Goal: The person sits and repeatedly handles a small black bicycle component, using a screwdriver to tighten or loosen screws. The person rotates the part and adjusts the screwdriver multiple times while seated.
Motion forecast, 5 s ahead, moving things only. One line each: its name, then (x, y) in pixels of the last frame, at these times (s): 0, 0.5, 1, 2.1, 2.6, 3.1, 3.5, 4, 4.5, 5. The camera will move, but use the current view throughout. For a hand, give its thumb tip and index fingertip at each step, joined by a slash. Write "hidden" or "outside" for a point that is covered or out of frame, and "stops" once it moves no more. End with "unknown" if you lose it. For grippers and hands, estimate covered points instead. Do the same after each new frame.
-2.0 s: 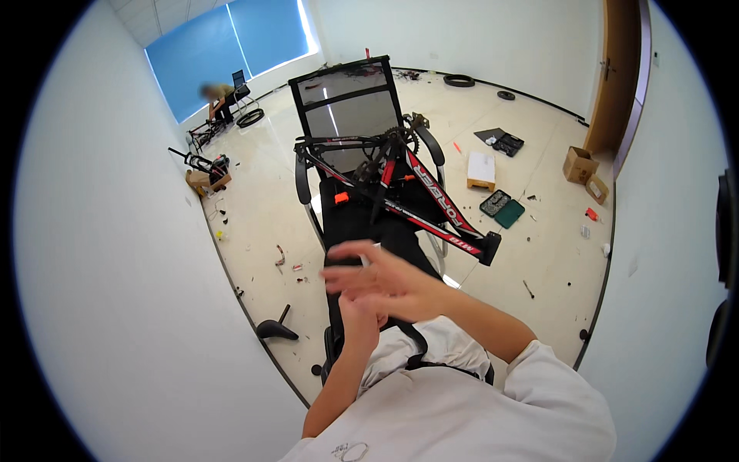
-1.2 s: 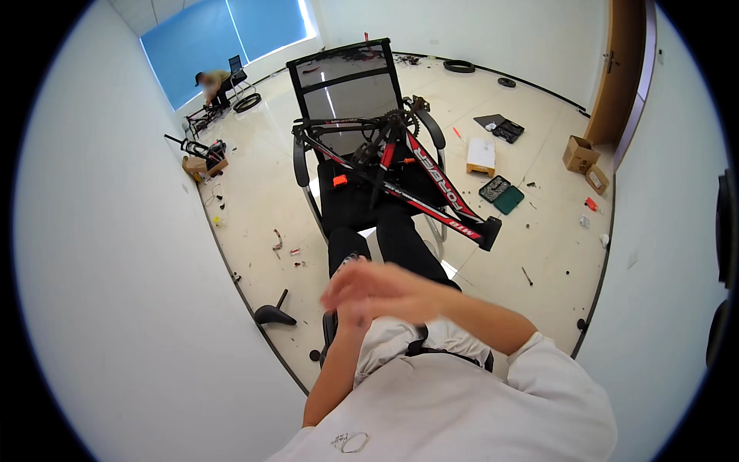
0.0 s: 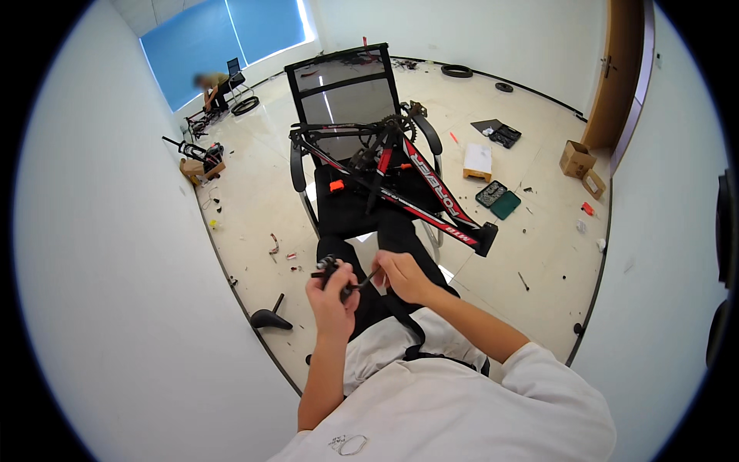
small black bicycle component: (334, 276) (318, 275) (350, 290) (346, 292) (349, 289) (368, 297) (341, 290) (340, 288) (339, 287) (358, 294)
L-shaped hex key: (368, 280) (362, 285) (388, 272) (381, 268) (353, 328) (367, 267) (370, 293) (326, 341) (371, 281) hidden
left hand: (344, 266)/(344, 269) (326, 265)/(329, 269) (355, 266)/(371, 285) (337, 261)/(351, 287) (330, 255)/(349, 281) (361, 268)/(372, 286) (331, 255)/(343, 282) (346, 259)/(358, 272) (326, 253)/(341, 279) (345, 265)/(359, 282)
right hand: (381, 258)/(377, 273) (372, 287)/(376, 298) (392, 237)/(382, 234) (378, 293)/(377, 283) (360, 362)/(344, 348) (384, 267)/(358, 249) (385, 315)/(382, 303) (344, 337)/(340, 327) (380, 260)/(376, 269) (340, 258)/(343, 240)

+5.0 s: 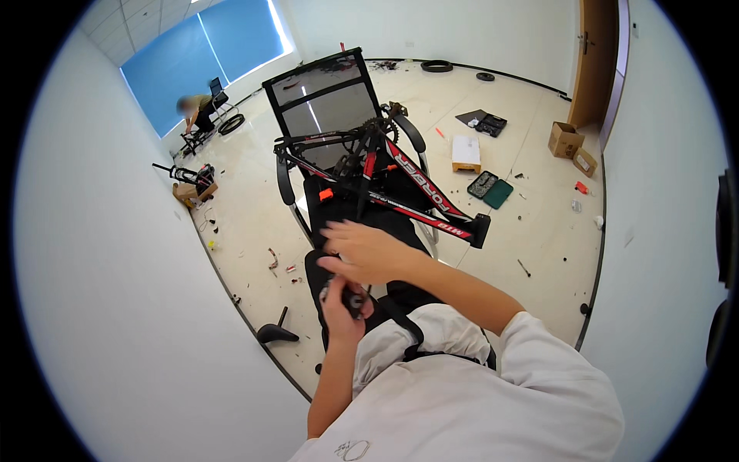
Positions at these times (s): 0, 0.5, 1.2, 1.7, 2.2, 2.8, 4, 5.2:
small black bicycle component: (351, 300) (349, 300) (346, 300) (330, 289) (324, 301) (315, 301) (333, 304) (338, 286)
L-shaped hex key: hidden hidden hidden (383, 260) (367, 275) (350, 291) (370, 286) hidden
left hand: (336, 273)/(351, 288) (338, 279)/(352, 279) (340, 275)/(348, 292) (334, 276)/(344, 290) (310, 275)/(322, 294) (297, 276)/(313, 292) (347, 278)/(352, 296) (353, 279)/(356, 283)
right hand: (329, 267)/(331, 248) (302, 298)/(284, 267) (309, 376)/(274, 342) (336, 304)/(332, 277) (329, 294)/(334, 283) (340, 299)/(364, 294) (348, 240)/(367, 248) (353, 336)/(336, 316)

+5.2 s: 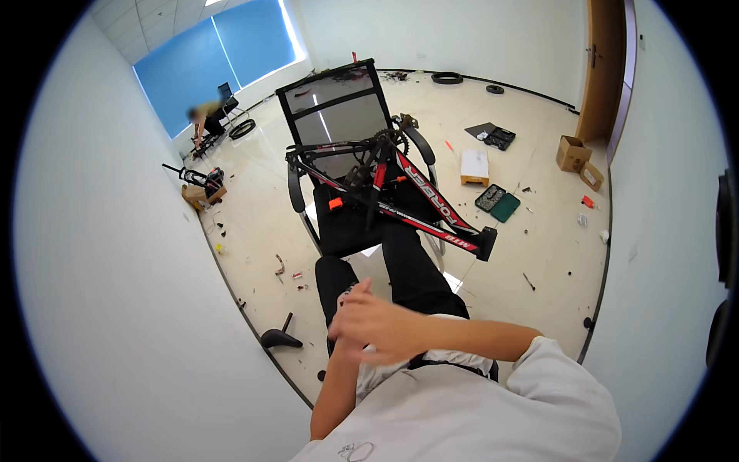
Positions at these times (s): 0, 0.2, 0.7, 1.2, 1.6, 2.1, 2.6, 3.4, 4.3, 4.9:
small black bicycle component: (348, 292) (341, 303) (358, 308) (329, 300) (368, 300) (366, 297) (355, 282) (372, 293) (364, 291) (346, 297)
L-shaped hex key: hidden hidden (377, 271) (360, 294) (380, 267) (403, 281) (393, 282) (375, 283) (396, 286) (373, 295)
left hand: (362, 286)/(365, 290) (333, 274)/(341, 292) (354, 279)/(363, 298) (320, 271)/(330, 289) (374, 281)/(381, 290) (385, 296)/(378, 292) (375, 289)/(372, 287) (389, 289)/(384, 292) (385, 290)/(377, 289) (353, 285)/(353, 288)
right hand: (360, 341)/(345, 320) (368, 365)/(375, 352) (392, 283)/(370, 263) (382, 344)/(378, 332) (386, 291)/(369, 271) (391, 254)/(382, 247) (366, 331)/(336, 298) (367, 272)/(360, 265) (382, 262)/(375, 265) (379, 300)/(393, 320)

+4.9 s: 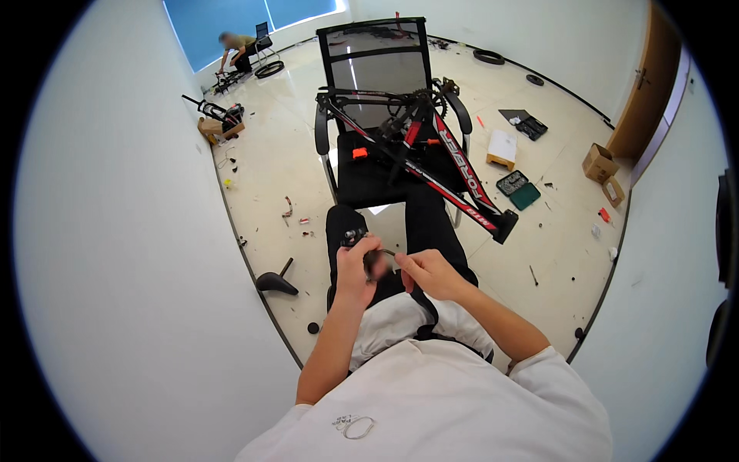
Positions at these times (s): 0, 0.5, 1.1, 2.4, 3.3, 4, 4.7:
small black bicycle component: (364, 251) (356, 257) (357, 255) (375, 249) (378, 265) (382, 255) (347, 237)
L-shaped hex key: (393, 254) (390, 257) (392, 256) hidden (378, 218) (400, 246) (385, 251)
left hand: (373, 239)/(373, 242) (353, 226)/(358, 242) (352, 226)/(355, 244) (390, 229)/(395, 244) (378, 230)/(384, 238) (391, 235)/(393, 249) (368, 229)/(356, 231)
right hand: (398, 260)/(407, 284) (398, 260)/(415, 263) (403, 255)/(405, 260) (360, 225)/(387, 240) (368, 238)/(360, 230) (382, 200)/(387, 215) (381, 296)/(377, 305)

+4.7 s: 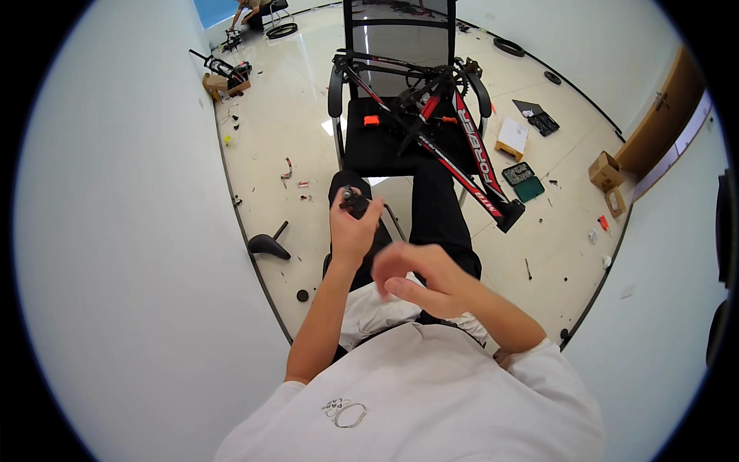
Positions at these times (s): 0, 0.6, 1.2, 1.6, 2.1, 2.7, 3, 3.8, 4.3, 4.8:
small black bicycle component: (356, 203) (400, 225) (346, 206) (366, 210) (371, 210) (395, 238) (377, 216) (404, 242) (403, 225) (400, 221)
L-shaped hex key: (395, 223) (395, 219) (396, 215) (405, 217) (404, 219) (426, 233) (424, 232) (416, 231) (414, 188) (426, 194)
left hand: (380, 198)/(365, 199) (424, 232)/(414, 226) (359, 195)/(364, 196) (382, 201)/(380, 202) (391, 206)/(383, 204) (418, 221)/(415, 232) (392, 197)/(400, 222) (406, 212)/(411, 227) (416, 221)/(414, 224) (421, 230)/(412, 221)
right hand: (394, 271)/(388, 280) (406, 176)/(399, 172) (421, 220)/(420, 255) (415, 224)/(422, 242) (412, 224)/(421, 241) (424, 172)/(439, 192) (382, 170)/(410, 187) (409, 211)/(396, 201) (418, 206)/(416, 192) (424, 196)/(419, 176)

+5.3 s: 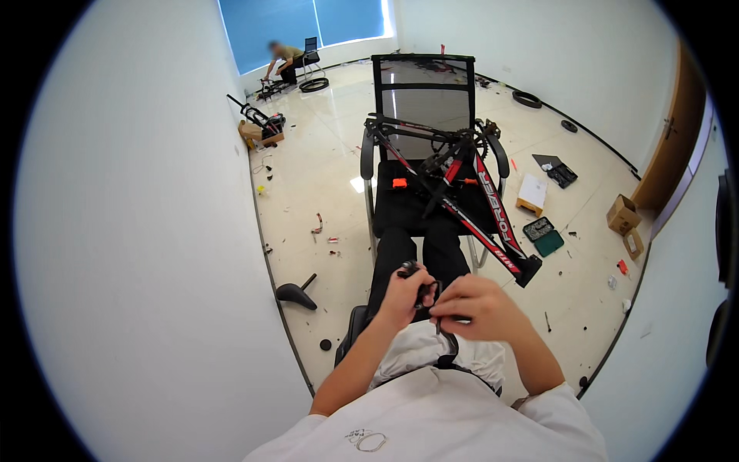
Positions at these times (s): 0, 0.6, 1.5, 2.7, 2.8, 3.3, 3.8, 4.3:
small black bicycle component: (415, 281) (383, 269) (411, 276) (440, 301) (439, 296) (425, 284) (421, 283) (399, 278)
L-shaped hex key: (439, 312) (421, 280) (435, 282) hidden hidden (450, 269) (447, 272) (439, 279)
left hand: (432, 278)/(425, 277) (398, 262)/(393, 267) (427, 276)/(419, 274) (456, 302)/(449, 297) (454, 298)/(445, 293) (445, 293)/(435, 290) (440, 291)/(437, 287) (419, 282)/(409, 280)
right hand: (445, 317)/(441, 311) (432, 298)/(435, 320) (441, 277)/(443, 288) (457, 248)/(470, 265) (455, 249)/(471, 264) (475, 197)/(466, 185) (446, 258)/(436, 259) (452, 258)/(448, 266)

